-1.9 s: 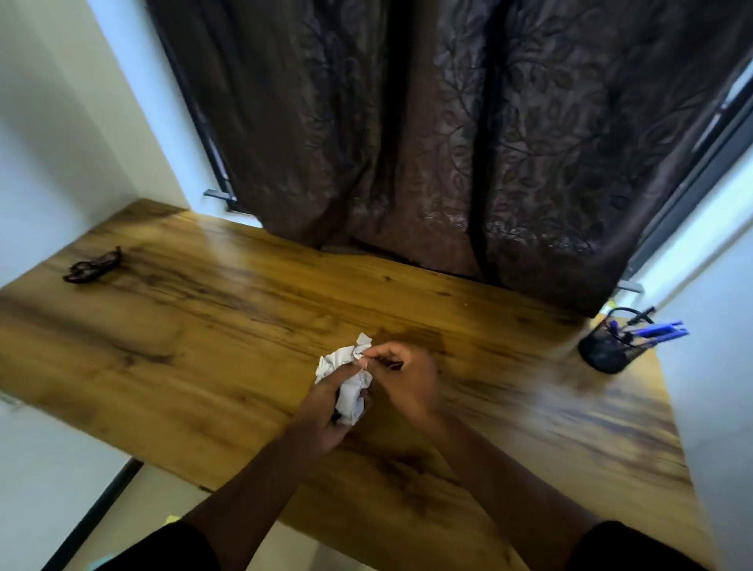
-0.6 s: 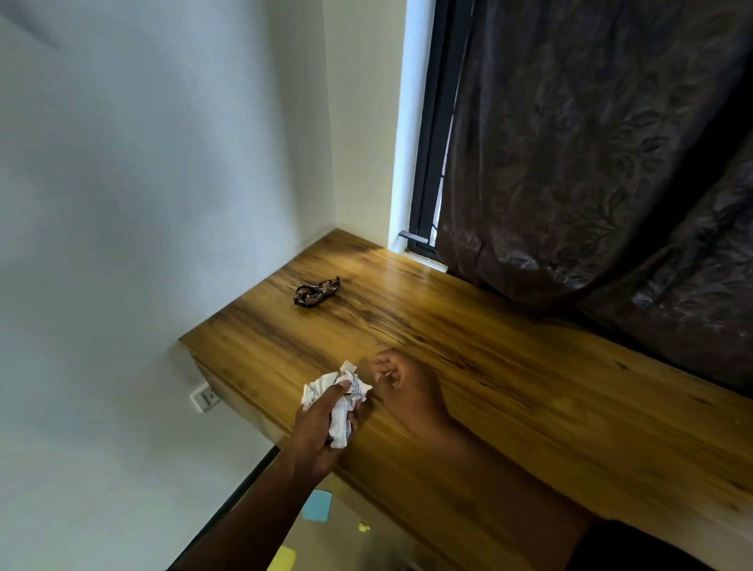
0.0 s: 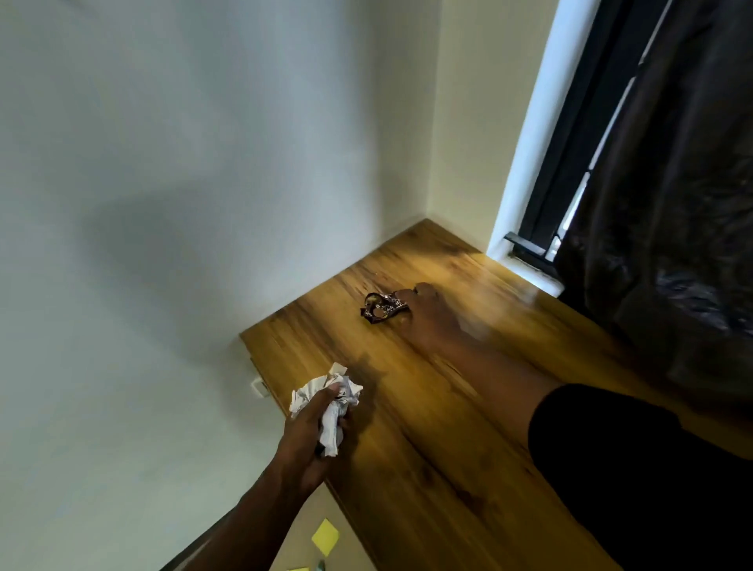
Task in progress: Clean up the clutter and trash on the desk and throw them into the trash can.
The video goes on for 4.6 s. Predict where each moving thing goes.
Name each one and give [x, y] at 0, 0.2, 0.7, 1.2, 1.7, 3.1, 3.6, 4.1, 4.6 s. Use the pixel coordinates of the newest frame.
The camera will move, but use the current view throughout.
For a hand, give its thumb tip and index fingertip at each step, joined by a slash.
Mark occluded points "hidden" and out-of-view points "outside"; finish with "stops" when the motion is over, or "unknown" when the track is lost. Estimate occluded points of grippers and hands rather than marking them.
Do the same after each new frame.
crumpled white paper: [328, 403] [328, 400] [304, 407] [209, 535] outside outside outside outside outside
dark snack wrapper: [384, 306] [388, 309] [329, 356] [232, 459] [235, 545] outside outside outside outside
small crumpled yellow paper scrap: [398, 554] [398, 554] [398, 554] [398, 554] hidden [404, 533] [380, 548] outside outside
small crumpled blue paper scrap: [321, 565] [321, 565] [321, 565] [321, 565] [321, 565] [321, 565] [321, 565] outside outside
left hand: [336, 390]/[347, 394] [337, 385]/[347, 385] [316, 389]/[334, 390] [239, 494]/[277, 536] [217, 552]/[250, 546] outside outside outside outside
right hand: [404, 321]/[398, 293] [410, 315]/[397, 302] [328, 388]/[329, 381] [227, 517]/[227, 487] outside [401, 540]/[401, 525] [374, 553]/[379, 549] outside/[314, 567] outside

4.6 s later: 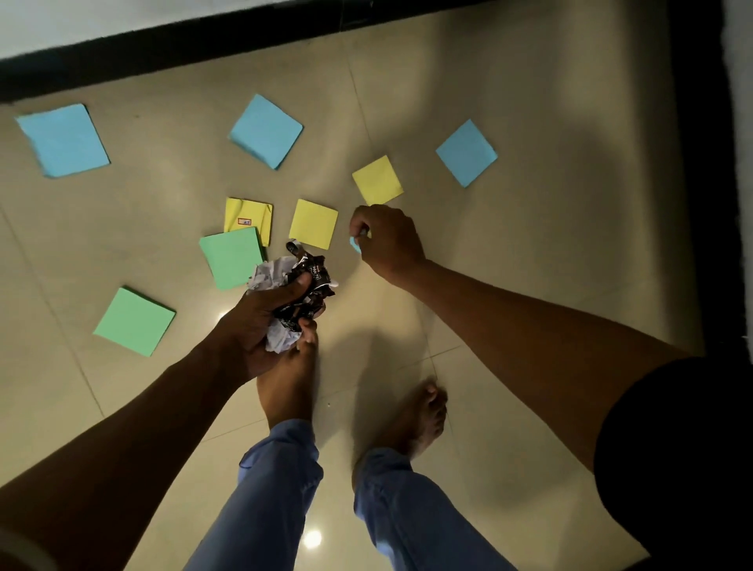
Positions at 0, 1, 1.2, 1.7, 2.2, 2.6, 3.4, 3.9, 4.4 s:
crumpled white paper: [277, 301] hidden hidden hidden hidden hidden hidden outside outside
dark snack wrapper: [306, 290] hidden hidden hidden hidden hidden hidden outside outside
small crumpled yellow paper scrap: [368, 234] hidden hidden hidden hidden hidden hidden outside hidden
small crumpled blue paper scrap: [355, 244] hidden hidden hidden hidden hidden hidden outside outside

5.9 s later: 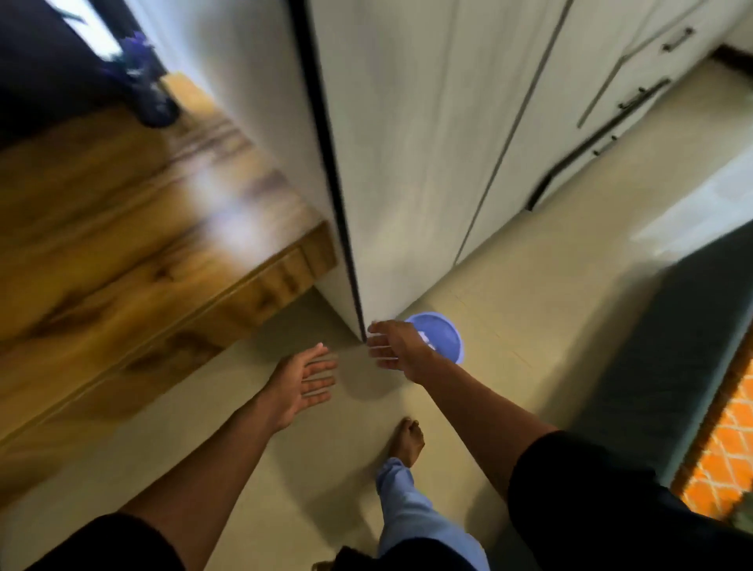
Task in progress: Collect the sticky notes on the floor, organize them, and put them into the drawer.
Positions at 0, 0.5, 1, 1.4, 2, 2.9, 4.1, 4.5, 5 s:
left hand: [321, 347]/[330, 352] outside outside outside outside outside outside outside outside
right hand: [372, 326]/[368, 333] [69, 537]/[69, 545] outside outside outside outside outside outside outside

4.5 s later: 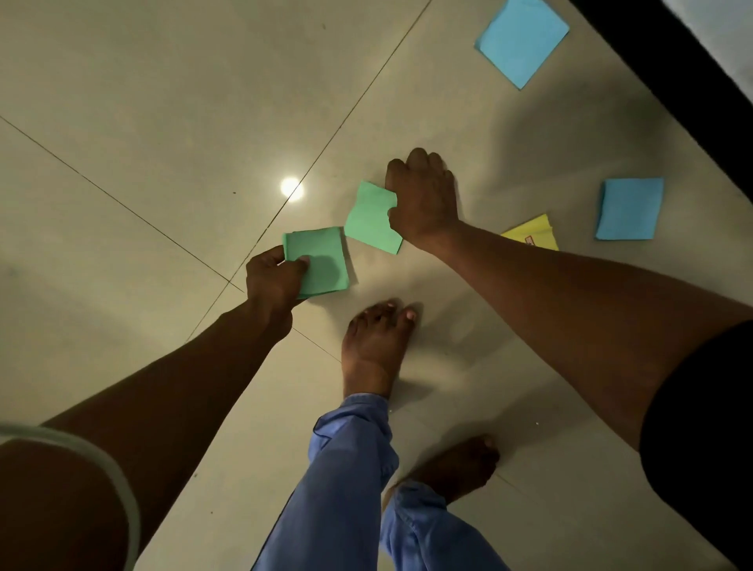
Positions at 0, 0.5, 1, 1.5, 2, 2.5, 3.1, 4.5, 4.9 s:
green sticky note pad: [316, 261] [361, 255] [441, 303] hidden hidden hidden [564, 349] hidden hidden
green sticky note pad: [375, 217] [411, 232] [470, 286] [519, 325] [553, 351] [550, 354] [564, 347] [474, 266] [475, 274]
blue sticky note pad: [699, 385] [699, 385] [699, 385] [699, 385] [698, 378] [681, 385] [592, 354] [475, 228] [477, 237]
blue sticky note pad: [629, 208] [629, 208] [629, 208] [629, 208] [629, 208] [629, 208] [629, 208] [629, 208] [604, 218]
left hand: [306, 260]/[303, 251] [349, 255]/[354, 246] [445, 272]/[456, 271] [507, 321]/[510, 301] [545, 345]/[548, 327] [542, 350]/[548, 333] [558, 340]/[566, 328] [474, 229]/[467, 220] [475, 235]/[468, 226]
right hand: [402, 207]/[398, 185] [437, 233]/[442, 224] [485, 302]/[496, 277] [568, 340]/[563, 336] [685, 393]/[719, 394] [687, 397]/[709, 406] [620, 381]/[623, 368] [611, 237]/[612, 207] [620, 231]/[622, 201]

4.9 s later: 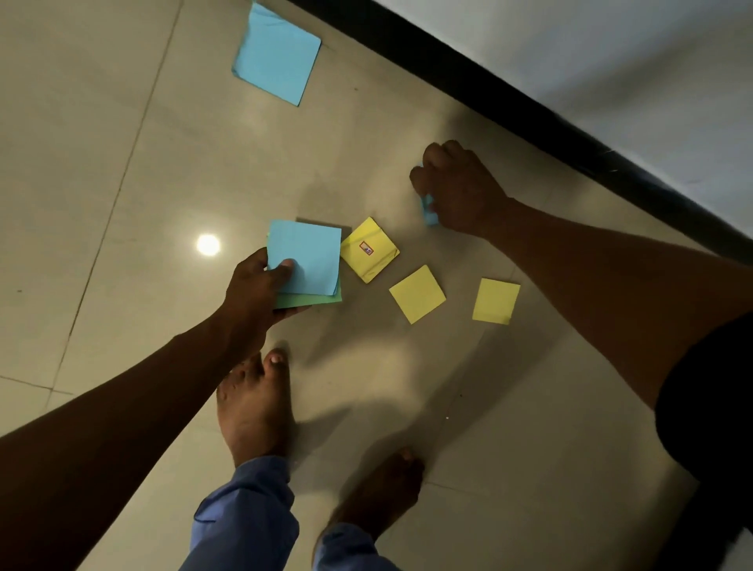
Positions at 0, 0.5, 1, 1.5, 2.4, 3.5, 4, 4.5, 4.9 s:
green sticky note pad: [308, 298] [304, 295] [302, 255] [265, 236] hidden hidden hidden hidden hidden
blue sticky note pad: [305, 258] [297, 255] [281, 202] [214, 143] [118, 170] [171, 228] hidden hidden hidden
blue sticky note pad: [431, 202] [445, 200] [345, 198] [260, 190] [190, 215] [234, 261] [286, 291] [309, 313] [314, 311]
blue sticky note pad with creased corner: [277, 54] [277, 54] [277, 54] [277, 54] [281, 59] [335, 145] [365, 244] [371, 285] [377, 285]
left hand: [290, 259]/[289, 250] [285, 261]/[285, 248] [276, 212]/[291, 199] [240, 188]/[245, 172] [158, 204]/[162, 191] [205, 259]/[206, 242] [262, 296]/[263, 274] [292, 318]/[292, 297] [302, 319]/[305, 300]
right hand: [442, 212]/[430, 184] [439, 185]/[440, 172] [372, 196]/[381, 186] [275, 190]/[281, 105] [283, 73]/[287, 13] [333, 160]/[342, 145] [352, 295]/[366, 262] [393, 291]/[380, 304] [381, 333]/[414, 309]

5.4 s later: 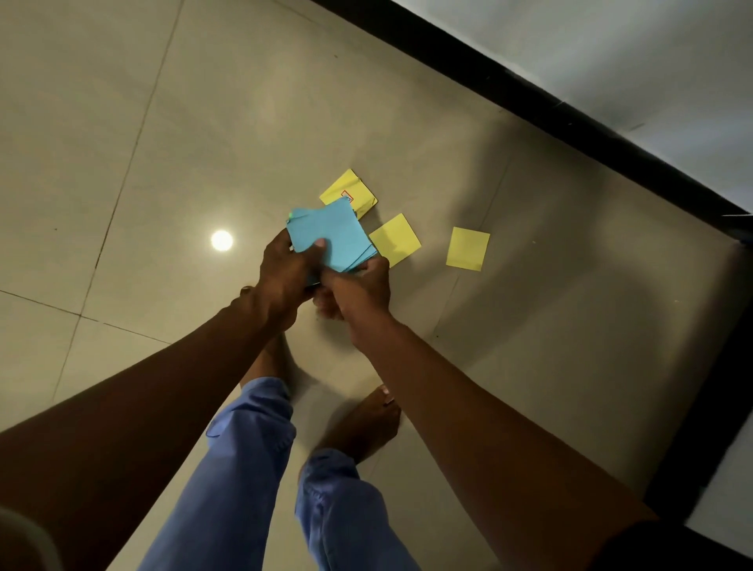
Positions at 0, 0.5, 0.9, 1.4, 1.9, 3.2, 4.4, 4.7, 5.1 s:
blue sticky note pad with creased corner: [338, 235] [322, 252] [317, 252] [300, 255] [305, 248] [308, 269] [278, 260] [276, 256] [295, 268]
plain yellow sticky note pad: [395, 239] [395, 239] [395, 239] [391, 238] [390, 243] [308, 277] [279, 270] [281, 273] hidden
yellow sticky note pad with red label: [348, 192] [348, 192] [348, 192] [348, 192] [348, 192] [348, 192] [336, 210] [310, 267] [303, 278]
left hand: [322, 236]/[316, 227] [316, 252]/[305, 239] [310, 251]/[302, 236] [295, 255]/[290, 241] [301, 247]/[295, 234] [302, 261]/[309, 253] [267, 259]/[272, 250] [273, 262]/[279, 251] [296, 256]/[302, 261]
right hand: [315, 259]/[351, 259] [339, 252]/[352, 251] [371, 249]/[385, 243] [389, 252]/[418, 222] [397, 250]/[403, 229] [321, 242]/[351, 209] [337, 223]/[350, 209] [315, 263]/[319, 257] [298, 273]/[312, 257]

